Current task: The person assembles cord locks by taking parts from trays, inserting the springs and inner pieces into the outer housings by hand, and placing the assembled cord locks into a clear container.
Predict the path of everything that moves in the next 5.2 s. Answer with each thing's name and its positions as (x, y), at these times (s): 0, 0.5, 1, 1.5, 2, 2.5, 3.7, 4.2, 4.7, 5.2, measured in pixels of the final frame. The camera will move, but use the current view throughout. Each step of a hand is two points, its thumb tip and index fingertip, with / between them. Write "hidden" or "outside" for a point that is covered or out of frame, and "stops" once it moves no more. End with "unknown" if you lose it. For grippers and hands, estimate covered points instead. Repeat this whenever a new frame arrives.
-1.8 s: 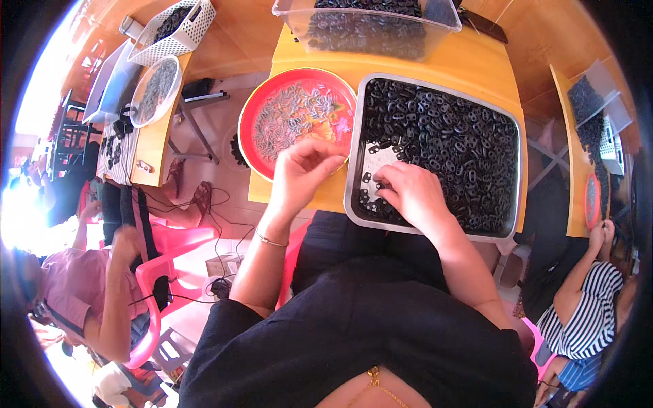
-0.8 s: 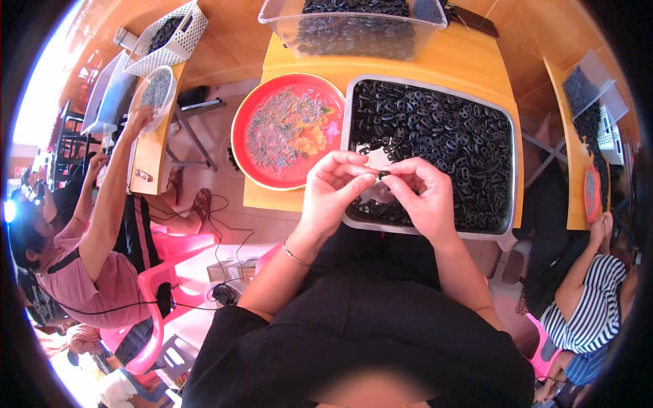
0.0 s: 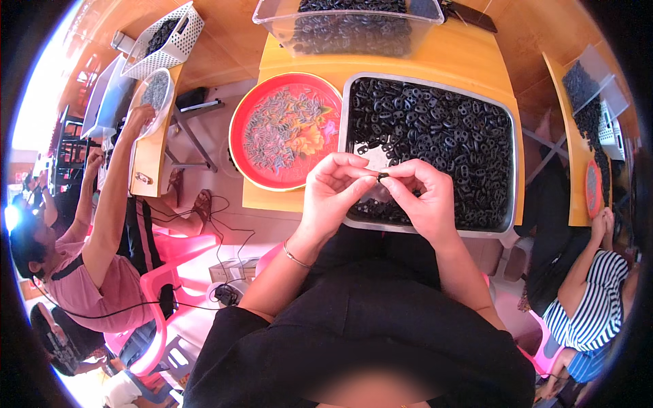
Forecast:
black cord lock inner piece: (384, 174) (388, 173) (387, 176) (414, 164) (442, 164) (435, 169) (405, 168) (404, 170) (401, 174) (398, 184)
black cord lock outer housing: hidden hidden hidden hidden hidden hidden (393, 166) (395, 169) (394, 173) (391, 183)
left hand: (373, 177)/(365, 161) (377, 178)/(374, 160) (380, 178)/(381, 176) (385, 177)/(387, 169) (393, 168)/(398, 159) (392, 166)/(391, 161) (388, 170)/(389, 152) (390, 174)/(391, 156) (390, 177)/(392, 161) (387, 181)/(385, 159)
right hand: (393, 178)/(392, 172) (395, 177)/(394, 172) (396, 179)/(396, 172) (422, 170)/(418, 158) (451, 165)/(448, 156) (440, 170)/(439, 164) (411, 172)/(410, 161) (409, 174)/(412, 164) (406, 178)/(411, 170) (397, 192)/(392, 170)

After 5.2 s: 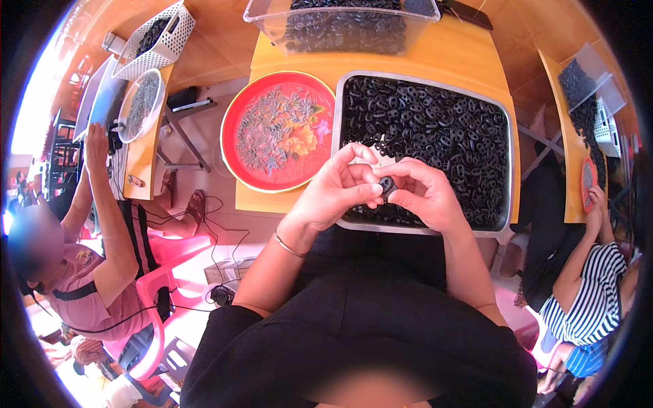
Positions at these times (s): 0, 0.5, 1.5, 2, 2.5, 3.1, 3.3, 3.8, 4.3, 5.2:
black cord lock inner piece: hidden hidden hidden hidden hidden (371, 175) (374, 173) (377, 180) (390, 172) (435, 162)
small metal spring: hidden hidden hidden hidden hidden hidden (356, 173) (371, 181) (388, 181) hidden
left hand: (381, 183)/(379, 159) (385, 186)/(371, 164) (291, 143)/(295, 135) (293, 151)/(293, 150) (296, 144)/(292, 139) (310, 151)/(305, 135) (352, 172)/(344, 145) (370, 182)/(362, 152) (381, 183)/(378, 164) (394, 180)/(399, 170)
right hand: (391, 194)/(386, 171) (392, 196)/(388, 180) (432, 167)/(428, 159) (427, 168)/(423, 161) (357, 177)/(357, 167) (376, 175)/(376, 170) (382, 175)/(381, 168) (387, 181)/(389, 173) (396, 173)/(396, 167) (444, 162)/(441, 154)

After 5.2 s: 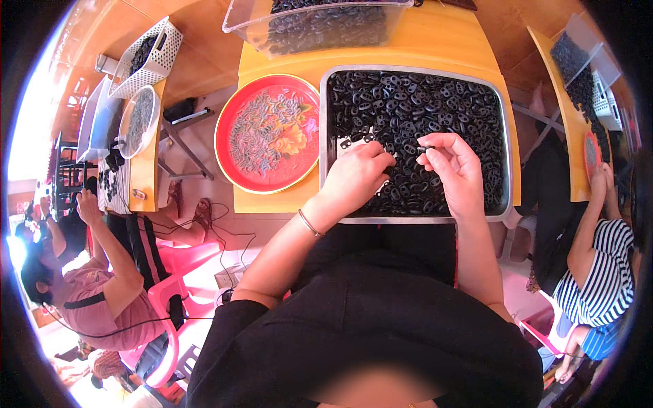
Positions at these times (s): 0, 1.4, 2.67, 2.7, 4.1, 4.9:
black cord lock inner piece: (423, 149) (383, 164) (379, 167) (379, 167) (378, 185) (379, 182)
black cord lock outer housing: hidden (366, 165) (370, 168) (370, 168) (372, 186) (374, 184)
left hand: (387, 171)/(391, 161) (362, 167)/(363, 152) (368, 173)/(368, 156) (368, 173)/(367, 156) (368, 188)/(352, 165) (370, 184)/(351, 162)
right hand: (433, 148)/(429, 140) (388, 168)/(386, 154) (387, 171)/(387, 163) (387, 171)/(387, 163) (377, 197)/(369, 179) (378, 193)/(369, 173)

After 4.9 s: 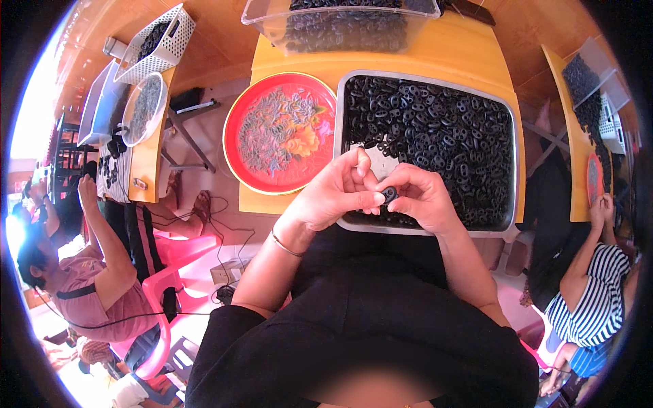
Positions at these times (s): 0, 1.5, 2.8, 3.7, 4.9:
left hand: (384, 196)/(366, 171) (330, 78)/(330, 67) (317, 98)/(313, 93) (319, 164)/(310, 161) (378, 183)/(370, 174)
right hand: (390, 204)/(384, 183) (429, 169)/(423, 163) (434, 173)/(429, 165) (392, 191)/(393, 184) (397, 181)/(398, 172)

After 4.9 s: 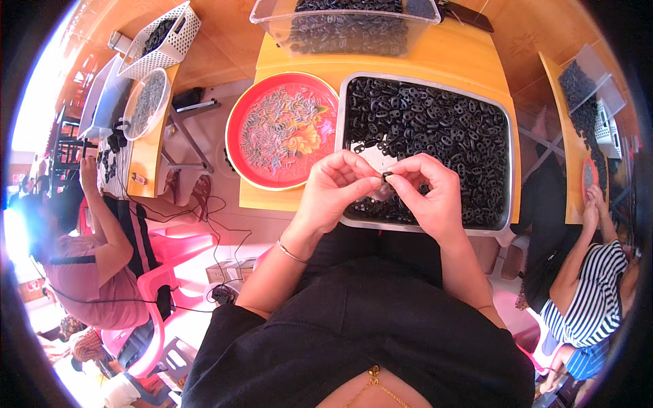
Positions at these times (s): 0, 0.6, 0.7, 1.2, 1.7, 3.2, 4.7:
black cord lock inner piece: (387, 174) (388, 179) (388, 178) (395, 178) (392, 177) (392, 176) (408, 166)
small metal spring: (382, 178) (382, 181) (383, 181) (390, 183) (386, 180) (387, 180) (402, 170)
left hand: (378, 179)/(371, 169) (380, 181)/(371, 173) (379, 181)/(371, 174) (384, 184)/(380, 163) (382, 179)/(384, 176) (381, 178)/(382, 175) (382, 172)/(385, 164)
right hand: (397, 177)/(398, 168) (397, 178)/(399, 171) (396, 179)/(399, 172) (401, 180)/(403, 174) (397, 178)/(399, 173) (399, 175)/(400, 174) (416, 169)/(409, 159)

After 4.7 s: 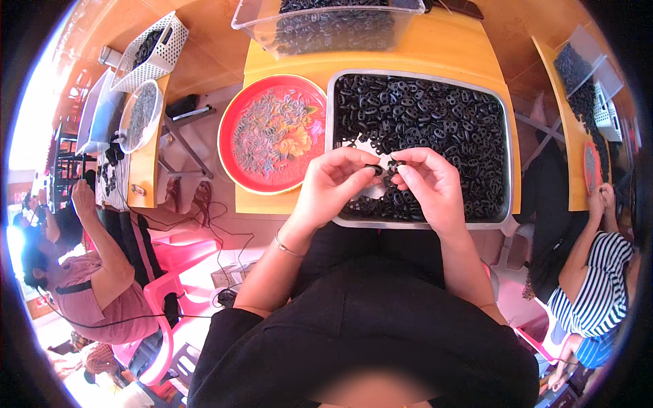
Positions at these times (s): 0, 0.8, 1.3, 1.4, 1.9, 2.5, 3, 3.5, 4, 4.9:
black cord lock inner piece: (399, 163) (394, 169) (390, 173) (390, 173) (390, 172) (386, 175) (387, 173) (384, 176) (383, 188) (380, 190)
black cord lock outer housing: (374, 169) (376, 173) (377, 175) (375, 173) (374, 172) (376, 175) (375, 175) (376, 176) (377, 187) (375, 191)
left hand: (373, 171)/(375, 162) (375, 183)/(376, 159) (375, 182)/(377, 164) (375, 181)/(375, 163) (373, 179)/(370, 166) (372, 180)/(369, 166) (372, 180)/(367, 167) (371, 182)/(371, 169) (369, 185)/(365, 169) (367, 189)/(351, 169)
right hand: (408, 166)/(399, 155) (400, 172)/(395, 161) (395, 175)/(394, 168) (396, 175)/(395, 167) (394, 175)/(395, 169) (392, 178)/(392, 169) (393, 175)/(395, 168) (389, 179)/(392, 171) (382, 192)/(378, 170) (376, 201)/(370, 181)

